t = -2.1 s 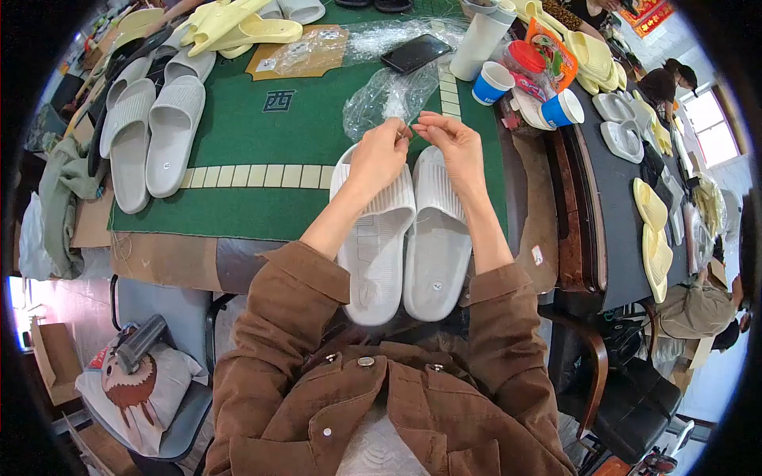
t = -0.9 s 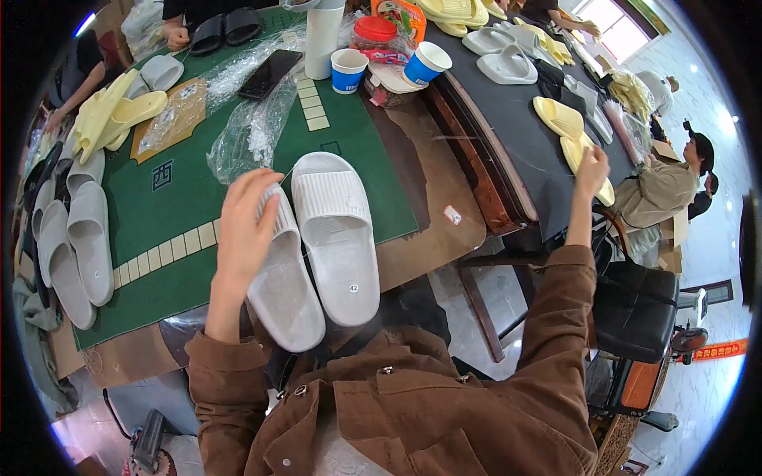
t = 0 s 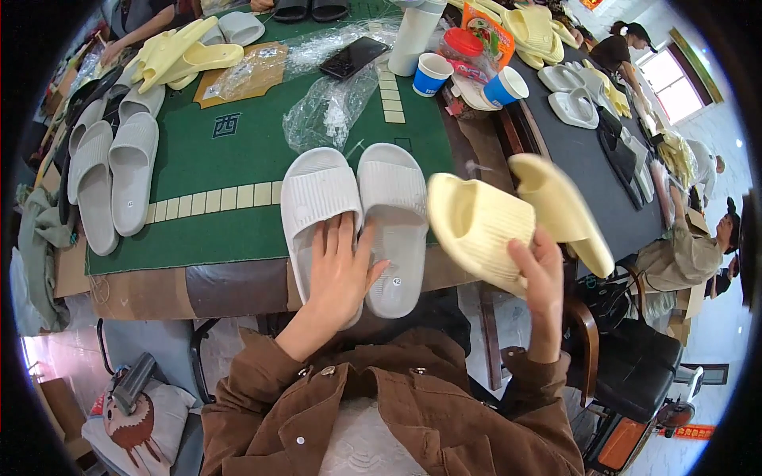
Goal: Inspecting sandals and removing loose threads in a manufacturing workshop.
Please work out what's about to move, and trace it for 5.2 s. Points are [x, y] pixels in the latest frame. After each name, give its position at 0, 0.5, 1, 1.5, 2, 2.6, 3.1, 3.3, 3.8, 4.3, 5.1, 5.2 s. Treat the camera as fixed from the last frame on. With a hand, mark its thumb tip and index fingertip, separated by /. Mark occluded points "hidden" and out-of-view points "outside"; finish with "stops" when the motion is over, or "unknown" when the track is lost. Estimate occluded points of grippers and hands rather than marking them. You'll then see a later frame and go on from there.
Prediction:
light gray slide sandal, left foot: [321, 232] [281, 250] [280, 250] [279, 251] [242, 256] [225, 257] [178, 253] [116, 223] [87, 181] [78, 161] [116, 181] [116, 181]
light gray slide sandal, right foot: [393, 228] [357, 249] [354, 248] [351, 248] [312, 254] [292, 249] [238, 238] [167, 195] [130, 152] [119, 128] [145, 127] [145, 127]
yellow slide sandal, left foot: [482, 232] [476, 199] [455, 213] [436, 230] [408, 229] [384, 241] [384, 248] [384, 248] [384, 249] [381, 252] [343, 247] [347, 243]
yellow slide sandal, right foot: [562, 212] [525, 195] [519, 200] [489, 191] [458, 198] [437, 214] [433, 216] [434, 215] [434, 216] [434, 223] [406, 232] [412, 232]
left hand: [380, 264]/[374, 219] [344, 290]/[326, 245] unknown
right hand: [511, 241]/[508, 220] [487, 195]/[488, 187] [504, 212]/[520, 203] [459, 208]/[466, 205] [438, 210]/[447, 196] [409, 235]/[429, 228] [412, 237]/[430, 236] [412, 237]/[430, 236] [414, 241]/[431, 241] [410, 241]/[428, 241] [410, 242]/[405, 230] [430, 245]/[417, 229]

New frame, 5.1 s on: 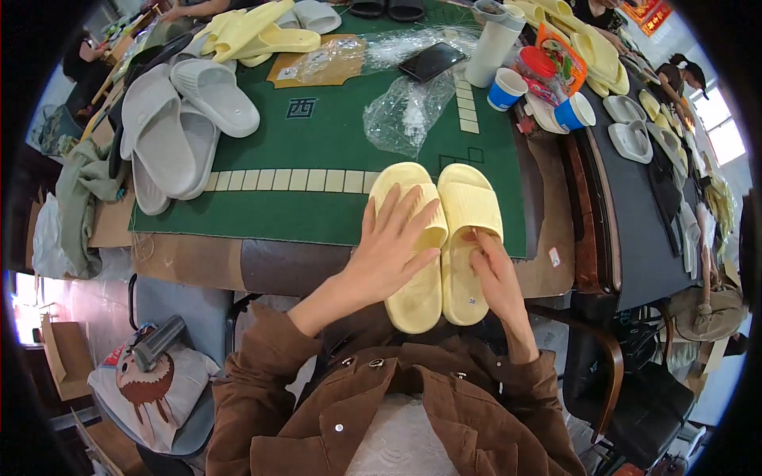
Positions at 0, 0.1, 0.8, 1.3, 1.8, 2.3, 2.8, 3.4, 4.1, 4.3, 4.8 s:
yellow slide sandal, left foot: [410, 246] [416, 243] [420, 234] [420, 234] [420, 234] [420, 234] [420, 235] [417, 231] [408, 247] stops
thin clear plastic tag string: hidden hidden [492, 269] [480, 316] [463, 346] [463, 340] [451, 319] hidden hidden hidden hidden
left hand: [432, 251]/[434, 209] [438, 241]/[440, 200] [426, 284]/[436, 293] [379, 330]/[397, 319] [428, 306]/[441, 291] [443, 291]/[430, 287] [444, 272]/[432, 226] [467, 239]/[433, 228] [445, 262]/[428, 246] [448, 266]/[431, 250] [460, 284]/[432, 256]
right hand: [472, 252]/[469, 240] [490, 258]/[480, 240] [568, 256]/[556, 241] [590, 259]/[584, 241] [498, 267]/[497, 260] [488, 255]/[486, 246] [470, 250]/[479, 225] [462, 239]/[463, 232] [455, 246]/[452, 245] stops

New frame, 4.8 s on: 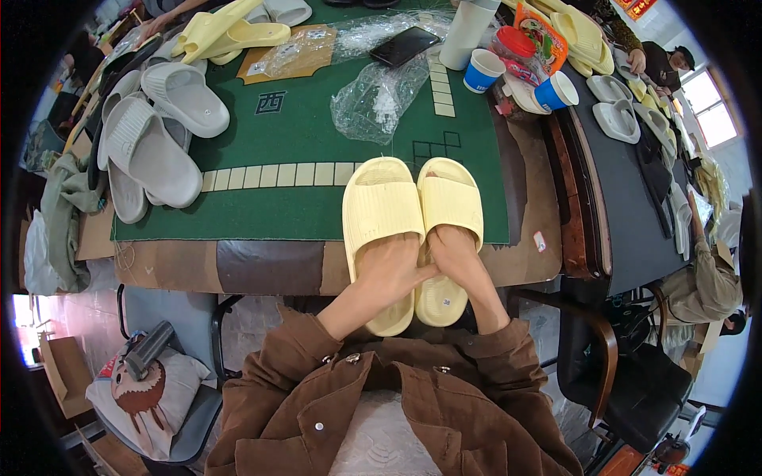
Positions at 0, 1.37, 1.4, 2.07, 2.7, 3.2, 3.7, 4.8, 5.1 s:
left hand: [439, 273]/[409, 245] [430, 259]/[410, 238] [430, 259]/[410, 238] [433, 256]/[413, 239] [434, 259]/[412, 240] [428, 284]/[422, 257] [435, 279]/[439, 245] [427, 283]/[429, 247] [430, 282]/[424, 246]
right hand: [430, 231]/[428, 231] [439, 238]/[441, 236] [442, 241]/[443, 237] [450, 156]/[456, 115] [396, 161]/[397, 165] [457, 117]/[452, 116] [430, 120]/[432, 112] [405, 127]/[400, 120] [400, 134]/[388, 126]

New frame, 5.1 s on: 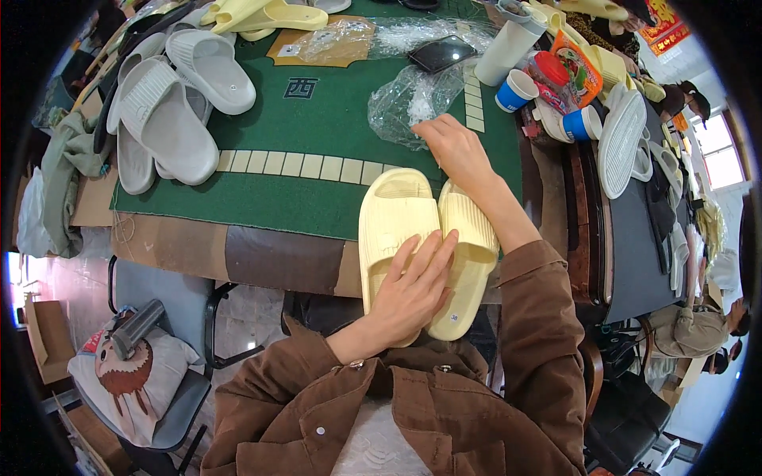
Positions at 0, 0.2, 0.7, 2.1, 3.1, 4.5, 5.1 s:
yellow slide sandal, left foot: [398, 250] [398, 250] [398, 250] [389, 217] [391, 227] [140, 238] [124, 247]
yellow slide sandal, right foot: [467, 255] [467, 255] [467, 255] [458, 238] [459, 240] [187, 209] [162, 226]
pale gray ribbed sandal, left foot: [621, 144] [621, 144] [621, 144] [639, 156] [516, 253] [499, 240] [498, 241]
pale gray ribbed sandal, right foot: [613, 99] [613, 99] [613, 99] [619, 129] [536, 176] [520, 173] [522, 172]
thin clear plastic tag string: hidden hidden [394, 144] [539, 196] hidden hidden hidden
left hand: [443, 292]/[443, 257] [441, 291]/[443, 255] [438, 292]/[447, 255] [408, 301]/[424, 264] [434, 270]/[436, 231] [187, 231]/[171, 218] [145, 242]/[134, 234]
right hand: [431, 142]/[420, 131] [428, 137]/[416, 127] [418, 148]/[403, 137] [636, 189]/[621, 179] [507, 318]/[515, 306] [515, 282]/[528, 279] [518, 281]/[531, 277]

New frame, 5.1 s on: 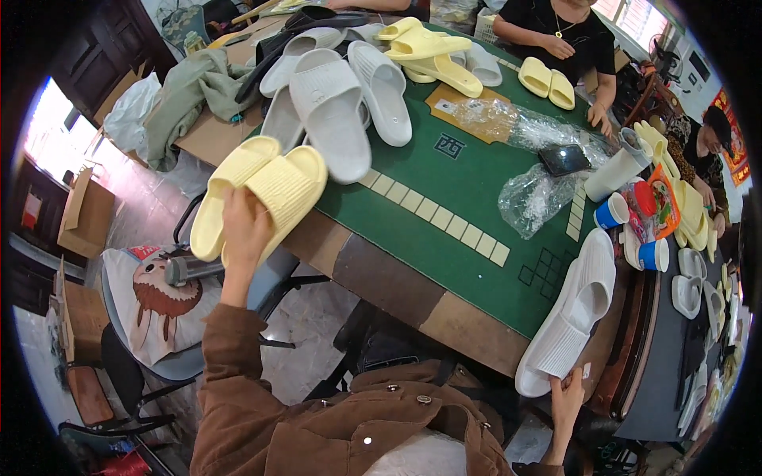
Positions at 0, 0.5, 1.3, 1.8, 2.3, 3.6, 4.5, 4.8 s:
yellow slide sandal, left foot: [232, 196] [266, 134] [283, 73] [298, 65] stops
yellow slide sandal, right foot: [282, 200] [315, 153] [319, 84] [331, 74] stops
pale gray ribbed sandal, left foot: [555, 336] [551, 335] [552, 349] [559, 343] [554, 368] [553, 349] [516, 348] [506, 326]
pale gray ribbed sandal, right foot: [593, 283] [590, 285] [589, 308] [592, 300] [545, 306] [553, 281] [543, 293] [554, 331]
left hand: [255, 204]/[247, 191] [306, 145]/[301, 131] [323, 101]/[303, 85] [324, 91]/[308, 77] [406, 142]/[415, 117] [534, 312]/[551, 288] [469, 396]/[472, 382] [472, 344]/[483, 305]
right hand: [555, 377]/[567, 377] [551, 381]/[564, 382] [547, 393]/[569, 380] [554, 387]/[569, 377] [569, 394]/[571, 383] [535, 413]/[551, 388] [545, 324]/[545, 312] [535, 331]/[545, 328]

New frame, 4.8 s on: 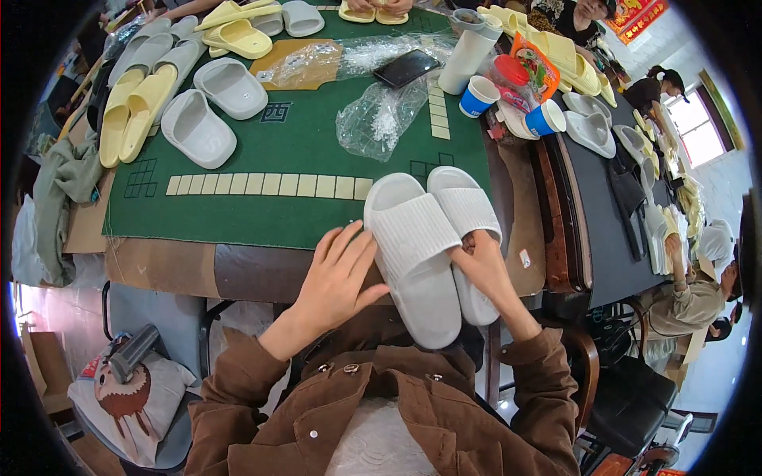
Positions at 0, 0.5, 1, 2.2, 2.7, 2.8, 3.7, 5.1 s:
pale gray ribbed sandal, left foot: [414, 256] [391, 232] [389, 229] [389, 229] [389, 229] [389, 229] [368, 248] [370, 248]
pale gray ribbed sandal, right foot: [469, 238] [453, 234] [452, 232] [452, 232] [452, 232] [452, 232] [437, 253] [433, 255]
left hand: [384, 291]/[373, 249] [374, 234]/[354, 191] [467, 322]/[478, 307] [390, 334]/[408, 319] [405, 268]/[400, 248] [416, 262]/[405, 228] [415, 250]/[395, 244] [421, 240]/[394, 243]
right hand: [448, 246]/[459, 239] [458, 242]/[445, 223] [518, 217]/[483, 205] [474, 274]/[465, 245] [448, 251]/[445, 235] [445, 239]/[448, 219] [416, 233]/[413, 251] [436, 157]/[430, 162]

